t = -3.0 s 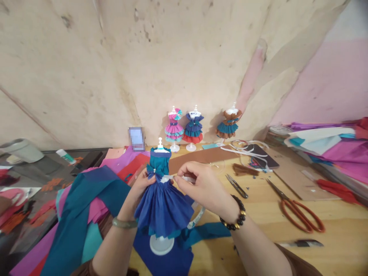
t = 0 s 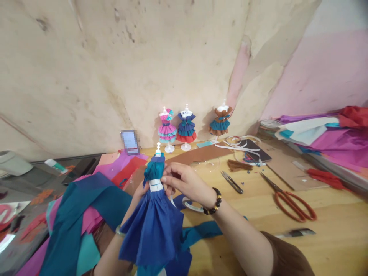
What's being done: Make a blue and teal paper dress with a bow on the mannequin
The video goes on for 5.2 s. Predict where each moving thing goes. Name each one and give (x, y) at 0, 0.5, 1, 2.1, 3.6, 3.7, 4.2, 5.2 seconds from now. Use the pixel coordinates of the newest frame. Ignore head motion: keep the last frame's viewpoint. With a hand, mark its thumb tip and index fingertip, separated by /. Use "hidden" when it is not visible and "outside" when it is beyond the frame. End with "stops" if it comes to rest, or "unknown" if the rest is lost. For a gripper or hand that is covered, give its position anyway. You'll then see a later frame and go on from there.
mannequin with blue and teal paper dress: (155, 211) (166, 211) (175, 213) (178, 201) (168, 177) (168, 177) (162, 172) (161, 170)
right hand: (158, 180)/(165, 183) (171, 179)/(177, 179) (184, 185)/(185, 187) (183, 185)/(190, 188) (174, 208)/(171, 204) (175, 206)/(170, 202) (164, 212)/(157, 191) (161, 214)/(153, 191)

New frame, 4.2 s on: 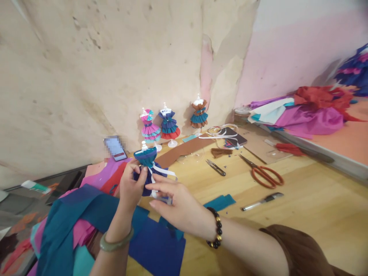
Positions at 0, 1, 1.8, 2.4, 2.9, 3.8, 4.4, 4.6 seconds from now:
left hand: (144, 169)/(138, 175) (147, 170)/(147, 173) (144, 169)/(145, 171) (144, 169)/(145, 171) (146, 170)/(148, 172) (148, 172)/(151, 173) stops
right hand: (149, 205)/(142, 188) (147, 208)/(138, 189) (159, 165)/(160, 168) (157, 167)/(153, 166) (153, 170)/(154, 170) (155, 171)/(156, 173) stops

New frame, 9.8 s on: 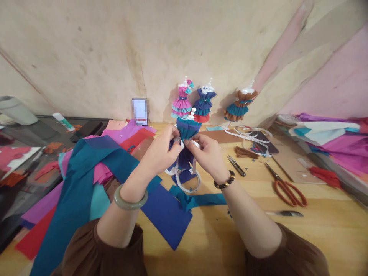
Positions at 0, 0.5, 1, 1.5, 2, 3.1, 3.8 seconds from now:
mannequin with blue and teal paper dress: (185, 143) (181, 143) (178, 137) (170, 133) (173, 138) (179, 140) (178, 140)
roll of white double-sided tape: (188, 179) (188, 179) (188, 179) (191, 176) (210, 172) (204, 175) (204, 175)
small black thread snips: (236, 166) (236, 166) (236, 166) (236, 166) (236, 166) (204, 153) (193, 145)
left hand: (179, 142)/(180, 139) (178, 140)/(174, 137) (173, 140)/(170, 133) (165, 135)/(163, 128) (168, 137)/(166, 131) (174, 140)/(173, 131) (173, 140)/(175, 131)
right hand: (185, 141)/(187, 144) (190, 140)/(189, 137) (198, 155)/(198, 158) (189, 188)/(190, 191) (212, 183)/(212, 186) (198, 156)/(196, 152) (187, 147)/(188, 151)

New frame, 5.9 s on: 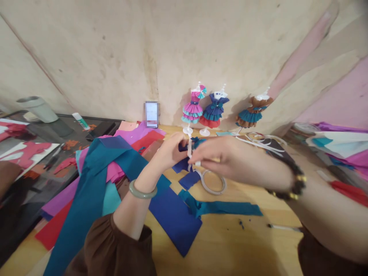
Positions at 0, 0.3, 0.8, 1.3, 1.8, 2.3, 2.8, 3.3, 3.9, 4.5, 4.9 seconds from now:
mannequin with blue and teal paper dress: (189, 151) (188, 152) (186, 150) (185, 149) (185, 148) (181, 149) (183, 151) (184, 152) (183, 150) (182, 151) (179, 148)
small black thread snips: (235, 169) (235, 169) (235, 169) (235, 169) (235, 169) (231, 160) (201, 158) (199, 156) (197, 154) (194, 155) (194, 160)
left hand: (192, 151)/(184, 148) (189, 151)/(178, 146) (186, 147)/(181, 139) (186, 148)/(182, 134) (182, 147)/(183, 134) (180, 147)/(182, 134) (179, 148)/(184, 136) (181, 149)/(186, 136) (178, 147)/(183, 134) (177, 148)/(184, 133) (175, 145)/(181, 131)
right hand: (197, 161)/(188, 168) (211, 190)/(199, 194) (218, 215)/(206, 223) (244, 179)/(238, 178) (225, 179)/(220, 181) (238, 165)/(228, 162) (204, 158)/(201, 164) unknown

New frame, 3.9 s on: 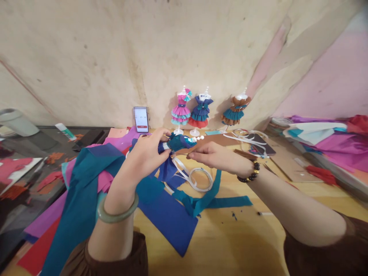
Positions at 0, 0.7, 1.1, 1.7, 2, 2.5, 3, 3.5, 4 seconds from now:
mannequin with blue and teal paper dress: (173, 152) (173, 153) (170, 150) (160, 144) (160, 144) (157, 145) (153, 146) (143, 139) (147, 139)
roll of white double-sided tape: (201, 179) (201, 179) (201, 179) (190, 177) (190, 177) (190, 177) (190, 177) (191, 177) (189, 174)
small black thread snips: (186, 155) (184, 156) (184, 160) (205, 186) (206, 169) (202, 173) (225, 184) (204, 170) (195, 171)
left hand: (168, 150)/(172, 136) (168, 151)/(173, 136) (165, 148)/(170, 134) (158, 141)/(156, 126) (158, 141)/(156, 126) (155, 141)/(153, 126) (154, 141)/(148, 128) (145, 133)/(133, 119) (147, 134)/(137, 120)
right hand: (187, 155)/(191, 164) (184, 156)/(185, 161) (187, 161)/(190, 168) (201, 190)/(191, 180) (193, 171)/(189, 169) (188, 175)/(192, 181) (212, 186)/(219, 195) (197, 172)/(198, 179) (192, 174)/(194, 179)

